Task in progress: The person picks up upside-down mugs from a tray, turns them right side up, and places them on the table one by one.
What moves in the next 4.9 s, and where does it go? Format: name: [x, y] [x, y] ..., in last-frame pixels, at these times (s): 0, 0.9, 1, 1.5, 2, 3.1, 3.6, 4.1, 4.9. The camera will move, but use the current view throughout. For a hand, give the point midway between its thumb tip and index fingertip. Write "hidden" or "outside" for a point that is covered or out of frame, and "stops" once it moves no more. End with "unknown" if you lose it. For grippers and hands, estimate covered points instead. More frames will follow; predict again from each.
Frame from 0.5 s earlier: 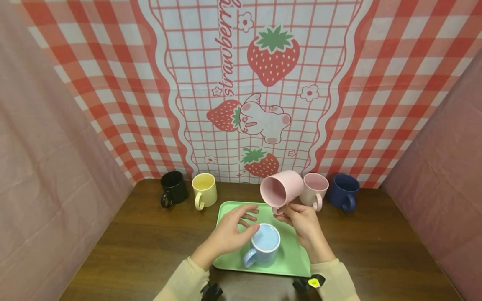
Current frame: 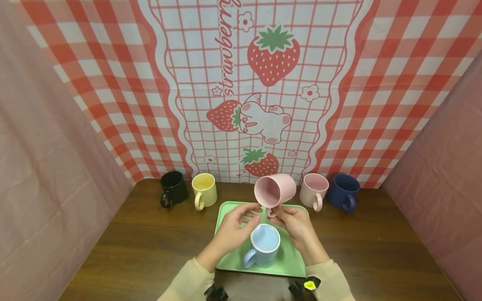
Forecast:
pink mug: [275, 191] [270, 191] [266, 189] [262, 185] [253, 179] [231, 181] [229, 185] stops
left hand: [265, 211] [275, 214] [272, 212] [264, 208] [257, 201] [235, 197] [233, 200] stops
right hand: [276, 207] [273, 210] [272, 209] [266, 209] [269, 208] [267, 232] [269, 237] stops

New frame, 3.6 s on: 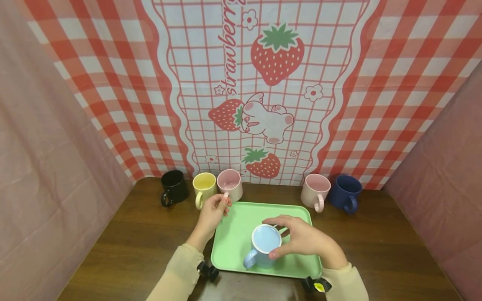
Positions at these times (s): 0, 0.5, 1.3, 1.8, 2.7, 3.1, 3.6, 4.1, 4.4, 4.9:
left hand: [234, 200] [233, 199] [231, 198] [233, 197] [234, 198] [235, 199] [233, 200] [231, 202] [237, 209] [253, 248]

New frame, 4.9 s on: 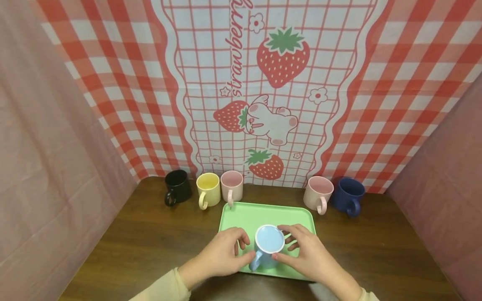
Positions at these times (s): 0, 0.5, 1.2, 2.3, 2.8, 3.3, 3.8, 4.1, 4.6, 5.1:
light blue mug: [268, 247] [268, 246] [263, 241] [259, 213] [257, 193] [257, 186] [261, 188] [265, 187] [269, 188] [272, 187]
left hand: [256, 249] [260, 259] [247, 241] [242, 198] [247, 203] [265, 201] [270, 207] [272, 209] [277, 214] [279, 215]
right hand: [278, 241] [277, 241] [277, 238] [285, 209] [283, 204] [276, 205] [271, 207] [268, 208] [273, 207] [276, 205]

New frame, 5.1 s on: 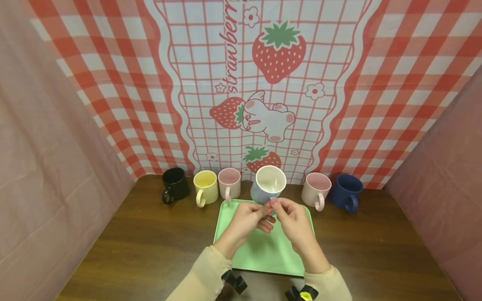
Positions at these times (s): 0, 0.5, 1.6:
left hand: [277, 212] [279, 214] [241, 216]
right hand: [274, 203] [276, 206] [282, 193]

